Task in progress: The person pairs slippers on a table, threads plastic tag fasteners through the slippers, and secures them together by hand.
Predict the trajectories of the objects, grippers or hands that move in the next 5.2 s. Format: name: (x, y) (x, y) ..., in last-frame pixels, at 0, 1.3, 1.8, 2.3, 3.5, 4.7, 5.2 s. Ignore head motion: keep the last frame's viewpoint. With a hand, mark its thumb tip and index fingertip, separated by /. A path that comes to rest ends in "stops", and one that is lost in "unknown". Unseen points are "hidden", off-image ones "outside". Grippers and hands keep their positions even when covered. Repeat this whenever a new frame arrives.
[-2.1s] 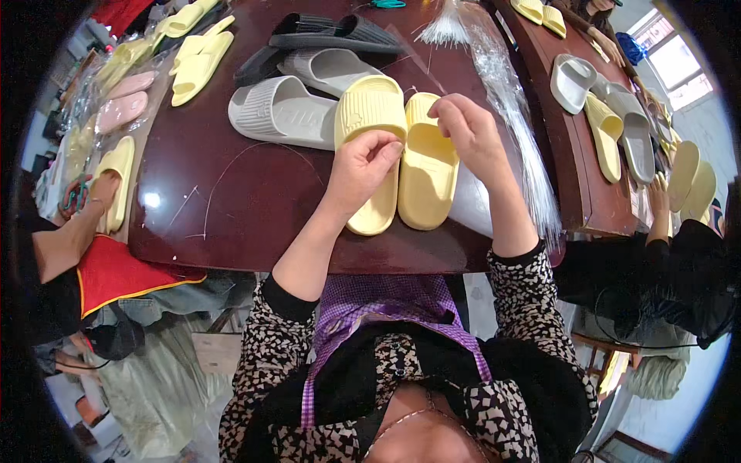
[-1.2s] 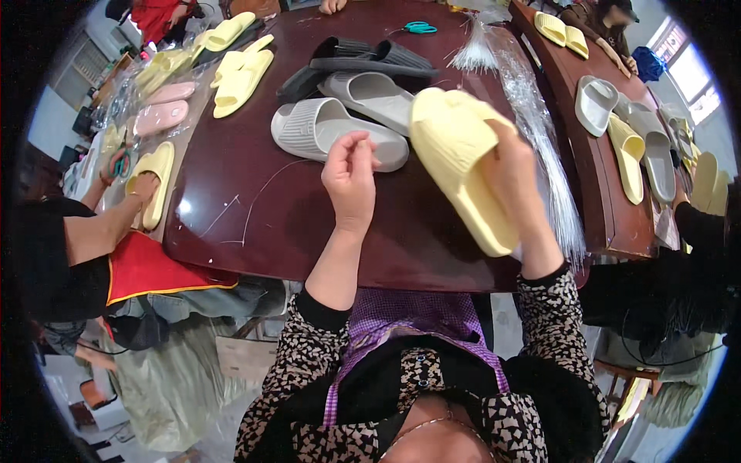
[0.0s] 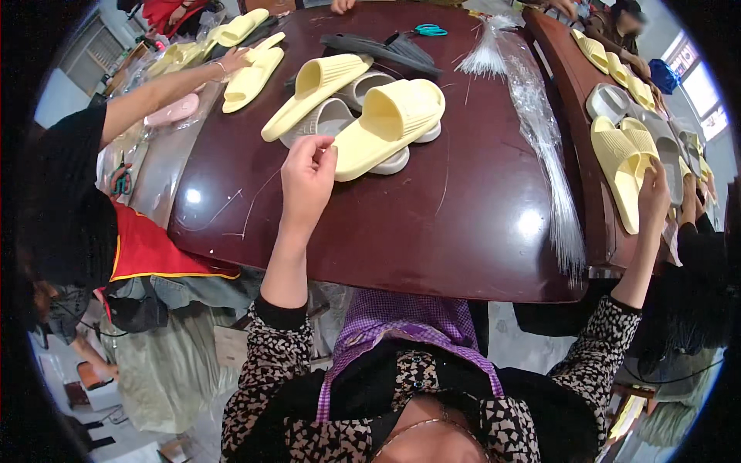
yellow slipper: (643, 153) hidden hidden hidden (649, 176) stops
yellow slipper: (315, 93) (315, 93) (315, 93) (315, 93) (315, 93) (315, 93) (331, 77)
threading needle with plastic fastener: hidden hidden hidden hidden (462, 179) (525, 127) (519, 116)
left hand: (331, 148)/(330, 140) (499, 50)/outside (424, 78)/outside (517, 97)/outside (477, 277)/(481, 256) (347, 140)/(344, 131) (360, 79)/(338, 62)
right hand: (651, 171)/(654, 151) (705, 161)/(697, 150) (688, 279)/(687, 272) unknown

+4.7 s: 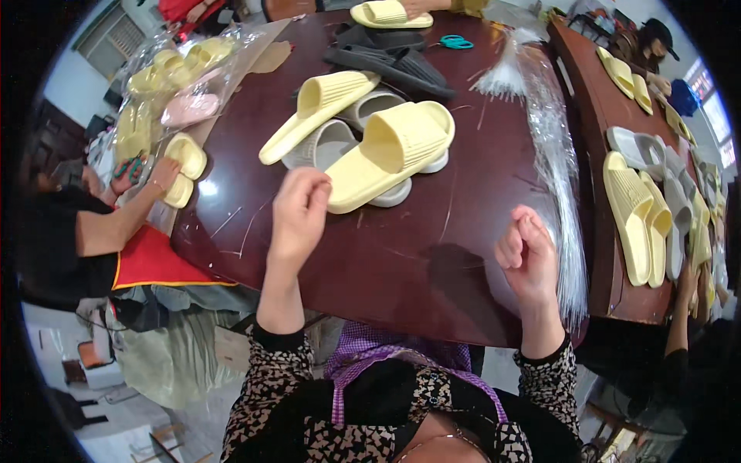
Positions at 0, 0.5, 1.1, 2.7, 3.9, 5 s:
yellow slipper: (318, 112) (319, 112) (354, 128) (462, 192) (644, 218) hidden
yellow slipper: (390, 154) (390, 154) (390, 154) (513, 181) (674, 198) hidden
yellow slipper: hidden hidden hidden (427, 116) (394, 140) (414, 131)
threading needle with plastic fastener: (516, 185) (515, 165) (498, 159) hidden hidden hidden
left hand: (326, 188)/(324, 179) (349, 115)/(327, 95) (397, 137)/(383, 134) (382, 146)/(381, 139) (360, 153)/(354, 141) (310, 308)/(414, 116)
right hand: (530, 215)/(518, 215) (506, 201)/(497, 201) (501, 203)/(492, 202) (483, 165)/(495, 169) (666, 212)/(675, 205) (674, 295)/(676, 272)

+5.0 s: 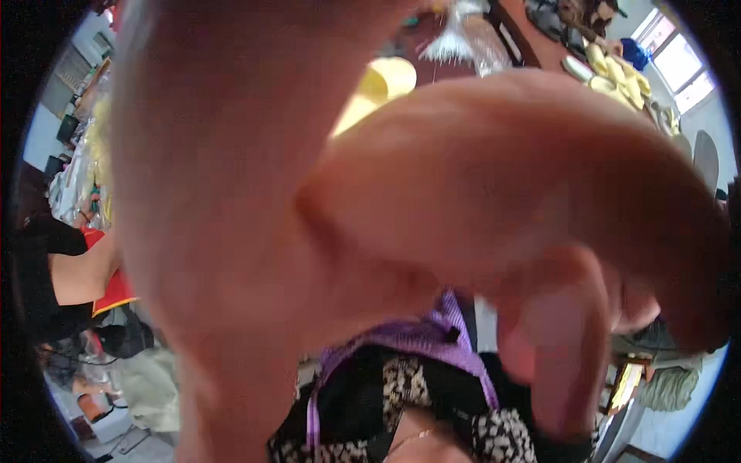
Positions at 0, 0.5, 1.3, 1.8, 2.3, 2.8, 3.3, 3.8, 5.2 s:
yellow slipper: (373, 93) (373, 93) (373, 93) (373, 93) (373, 93) (373, 93) (373, 93) (373, 93) (409, 113)
yellow slipper: (301, 69) (301, 69) (301, 69) (301, 69) (301, 69) (301, 69) (301, 69) (301, 69) (392, 84)
threading needle with plastic fastener: hidden hidden hidden hidden (457, 121) (426, 157) (401, 183) (496, 134) hidden
left hand: (364, 206)/(419, 39) (409, 81)/outside (111, 64)/outside (147, 310)/(428, 14) (372, 208)/(374, 195) (415, 172)/(417, 167) (373, 137)/(379, 144) (316, 126)/(324, 129) (359, 126)/(365, 133)

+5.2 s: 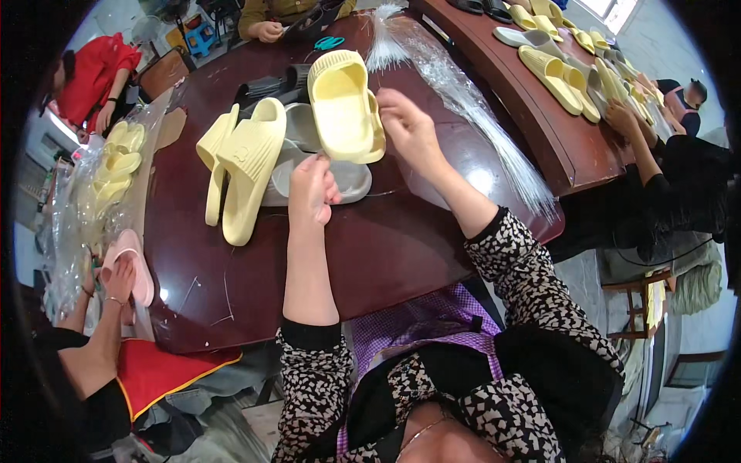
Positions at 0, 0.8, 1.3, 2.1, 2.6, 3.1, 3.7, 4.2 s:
yellow slipper: (366, 130) (356, 123) (450, 99) (517, 83) (526, 72) (526, 72) hidden hidden
yellow slipper: (342, 106) (360, 112) (457, 88) (551, 95) (523, 96) (523, 96) (523, 96) hidden
pink slipper: (135, 266) (135, 266) (135, 266) (135, 266) (135, 266) (135, 266) (262, 155) (286, 187)
pink slipper: hidden hidden hidden hidden (208, 142) (208, 142) (215, 147) (263, 165)
threading needle with plastic fastener: hidden hidden hidden (279, 163) (347, 145) (397, 122) (384, 131) (358, 154)
left hand: (324, 155)/(331, 160) (340, 159)/(342, 155) (292, 163)/(303, 161) (272, 166)/(285, 163) (340, 166)/(353, 173) (318, 179)/(317, 171) (259, 157)/(232, 141) (293, 159)/(291, 155)
right hand: (379, 124)/(375, 101) (373, 107)/(367, 95) (473, 84)/(472, 71) (571, 103)/(585, 92) (378, 157)/(371, 155) (394, 124)/(387, 127) (386, 139)/(380, 144) (363, 160)/(358, 167)

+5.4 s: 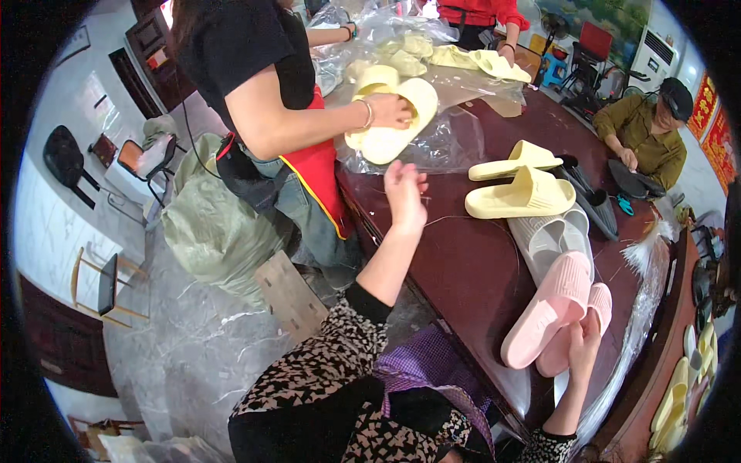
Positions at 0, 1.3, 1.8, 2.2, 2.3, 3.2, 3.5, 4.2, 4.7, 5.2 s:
pink slipper: (546, 310) (570, 306) (636, 389) (641, 389) (641, 389) hidden hidden hidden hidden hidden
pink slipper: (575, 330) (605, 303) (660, 396) (667, 385) (666, 384) hidden hidden hidden hidden hidden
left hand: (419, 172)/(405, 161) (500, 263)/(504, 260) (502, 255)/(506, 252) (488, 250)/(492, 247) (487, 249)/(491, 245) unknown
right hand: (574, 322)/(581, 313) (594, 300)/(599, 294) (660, 394)/(665, 391) (660, 395)/(663, 396) (664, 393)/(667, 394) (602, 437)/(593, 435) (592, 455)/(581, 458) unknown

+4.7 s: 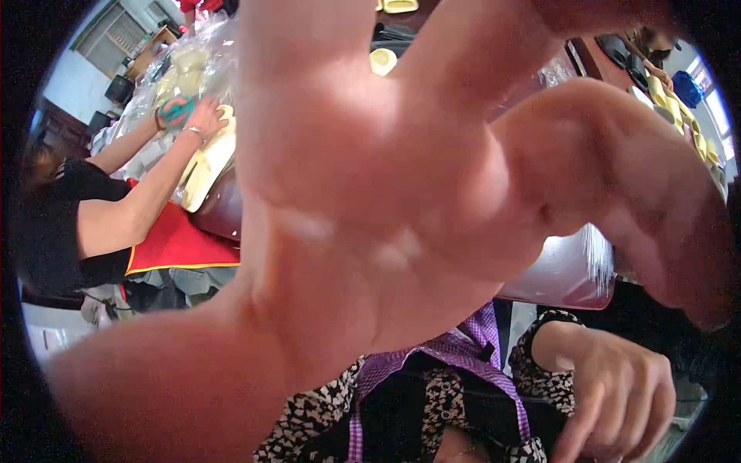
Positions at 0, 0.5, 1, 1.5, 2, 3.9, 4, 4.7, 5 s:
threading needle with plastic fastener: hidden hidden (528, 148) (530, 147) (537, 147) (575, 161) (574, 160) (545, 245) (531, 237)
right hand: (664, 416)/(637, 427) (557, 198)/(524, 217) (537, 157)/(513, 164) (540, 157)/(517, 162) (543, 156)/(520, 156) (587, 152)/(567, 153) (584, 151)/(564, 153) (551, 246)/(544, 259) (541, 241)/(549, 254)

